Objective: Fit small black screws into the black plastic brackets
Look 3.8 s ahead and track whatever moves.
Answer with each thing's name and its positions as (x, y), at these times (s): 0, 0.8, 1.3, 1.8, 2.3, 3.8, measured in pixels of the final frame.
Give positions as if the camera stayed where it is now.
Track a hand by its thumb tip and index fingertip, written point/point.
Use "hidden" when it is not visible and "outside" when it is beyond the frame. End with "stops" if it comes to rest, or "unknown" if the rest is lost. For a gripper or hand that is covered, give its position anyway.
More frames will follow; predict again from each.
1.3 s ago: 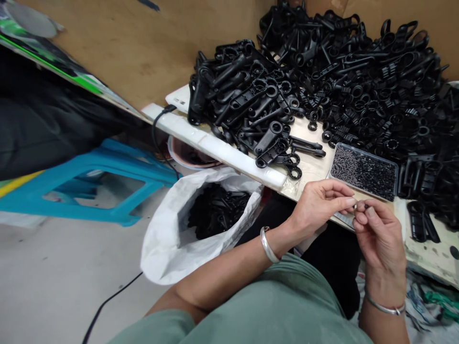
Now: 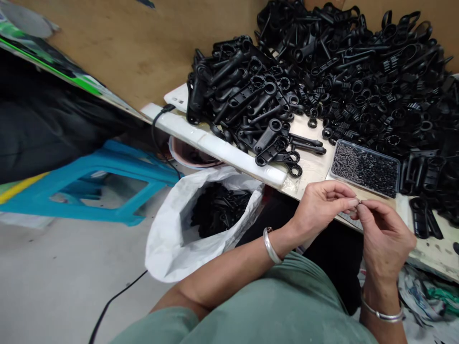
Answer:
black plastic bracket: (349, 212) (343, 199) (344, 203) (342, 203) stops
small black screw: (359, 202) (368, 211) (359, 209) (358, 208) (347, 203) hidden
left hand: (372, 204)/(356, 200) (334, 198)/(339, 196) (336, 197)/(338, 202) (337, 206)/(339, 204) (337, 207)/(337, 204) (337, 203)/(337, 210)
right hand: (359, 206)/(360, 204) (369, 211)/(368, 210) (359, 211)/(357, 212) (360, 211)/(357, 211) (349, 207)/(347, 205) (349, 205)/(346, 210)

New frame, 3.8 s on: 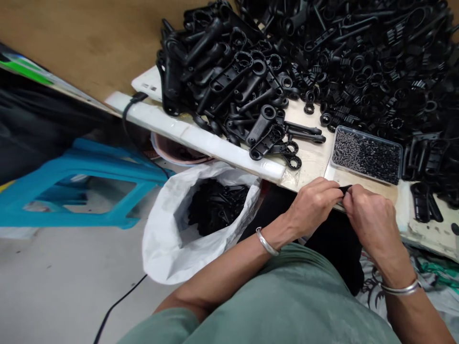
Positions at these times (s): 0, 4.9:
black plastic bracket: (307, 138) (350, 173)
left hand: (341, 194)/(341, 200) (346, 178)/(348, 179)
right hand: (353, 194)/(349, 199) (407, 203)/(408, 193)

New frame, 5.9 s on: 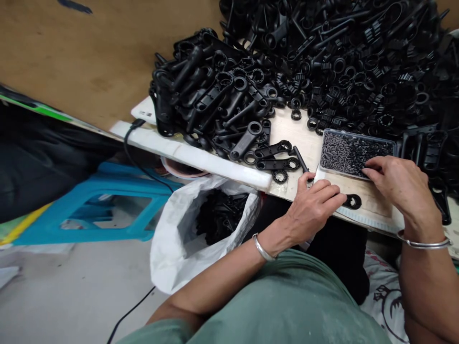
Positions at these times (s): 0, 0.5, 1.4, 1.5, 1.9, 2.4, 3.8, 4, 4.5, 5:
small black screw: hidden (364, 169) (370, 176) (370, 178) (377, 182) (376, 181) (360, 169) (365, 179) (367, 184) (363, 184)
left hand: (338, 200)/(343, 199) (342, 204)/(344, 199) (344, 159)/(342, 171) (350, 160)/(344, 171) (345, 157)/(346, 169) (341, 160)/(351, 161) (357, 168)/(357, 161) (366, 176)/(358, 165) (387, 191)/(364, 178) (369, 187)/(361, 183)
right hand: (365, 168)/(364, 166) (367, 167)/(365, 168) (372, 176)/(370, 170) (372, 178)/(372, 172) (381, 185)/(379, 177) (378, 185)/(379, 180) (364, 170)/(361, 167) (365, 182)/(372, 175) (361, 188)/(369, 183) (362, 190)/(361, 185)

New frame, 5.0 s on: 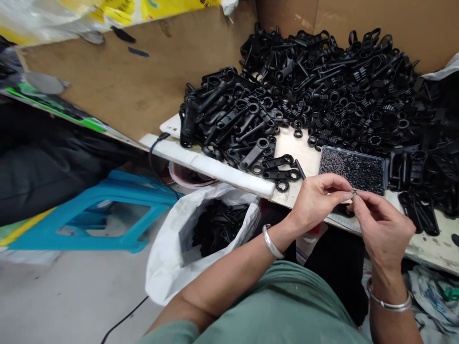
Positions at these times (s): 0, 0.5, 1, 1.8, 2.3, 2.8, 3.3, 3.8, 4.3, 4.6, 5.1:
small black screw: (354, 192) (367, 206) (365, 214) (365, 216) (367, 219) (353, 215) (345, 212) hidden hidden hidden hidden
left hand: (358, 194)/(352, 191) (338, 208)/(342, 202) (340, 203)/(347, 206) (340, 203)/(344, 213) (336, 212)/(341, 207) (335, 213)/(340, 211) (332, 212)/(340, 211) (335, 216)/(342, 215) stops
right hand: (354, 197)/(353, 193) (368, 207)/(369, 205) (365, 216)/(367, 215) (367, 218)/(367, 217) (368, 220)/(369, 218) (357, 217)/(354, 220) (348, 217)/(346, 216) (350, 213)/(348, 218) (351, 214)/(351, 222) (350, 213)/(353, 223) (347, 215)/(347, 219)

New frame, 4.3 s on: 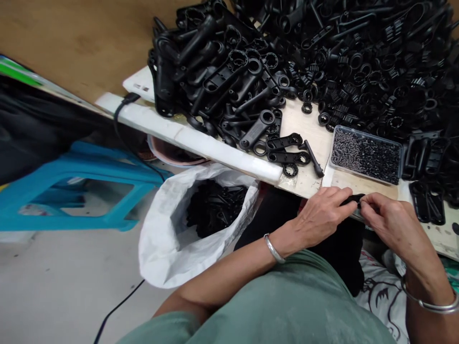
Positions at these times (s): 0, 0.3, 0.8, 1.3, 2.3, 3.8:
black plastic bracket: (354, 200) (354, 199) (354, 199) (361, 201) (420, 184) hidden
black plastic bracket: (313, 159) (313, 159) (313, 159) (313, 159) (310, 153) (349, 190)
left hand: (344, 207)/(351, 208) (346, 207)/(352, 208) (346, 206)/(352, 207) (347, 211)/(358, 213) (319, 166)/(325, 169) (342, 195)/(347, 190)
right hand: (363, 204)/(362, 212) (363, 203)/(364, 213) (360, 204)/(357, 209) (362, 205)/(370, 190) (422, 191)/(422, 172) (361, 193)/(359, 187)

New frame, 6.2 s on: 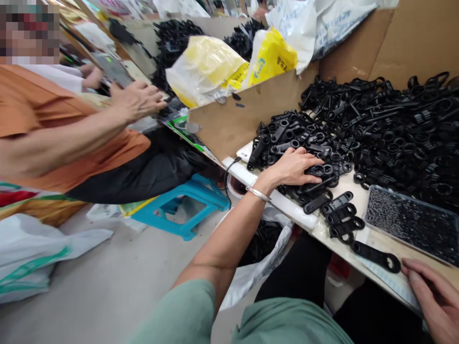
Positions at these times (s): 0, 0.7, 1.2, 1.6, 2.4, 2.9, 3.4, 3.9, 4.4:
black plastic bracket: (376, 256) (376, 256) (376, 256) (380, 255) (384, 262) (393, 267) (384, 260) stops
small black screw: hidden hidden hidden hidden (421, 232) (402, 260) (436, 255) (396, 263) (393, 266)
left hand: (321, 182)/(323, 164) (343, 238)/(350, 238) (349, 221)/(347, 217) (375, 255)/(368, 258) (378, 254)/(377, 253) (409, 267)/(399, 267) (379, 260)/(376, 263) (376, 264)/(374, 266) (378, 268)/(373, 266)
right hand: (410, 276)/(407, 264) (411, 273)/(406, 264) (411, 273)/(404, 265) (432, 256)/(427, 248) (419, 231)/(420, 239) (399, 253)/(407, 275) (438, 260)/(431, 255) (401, 271)/(393, 267) (396, 274)/(389, 268)

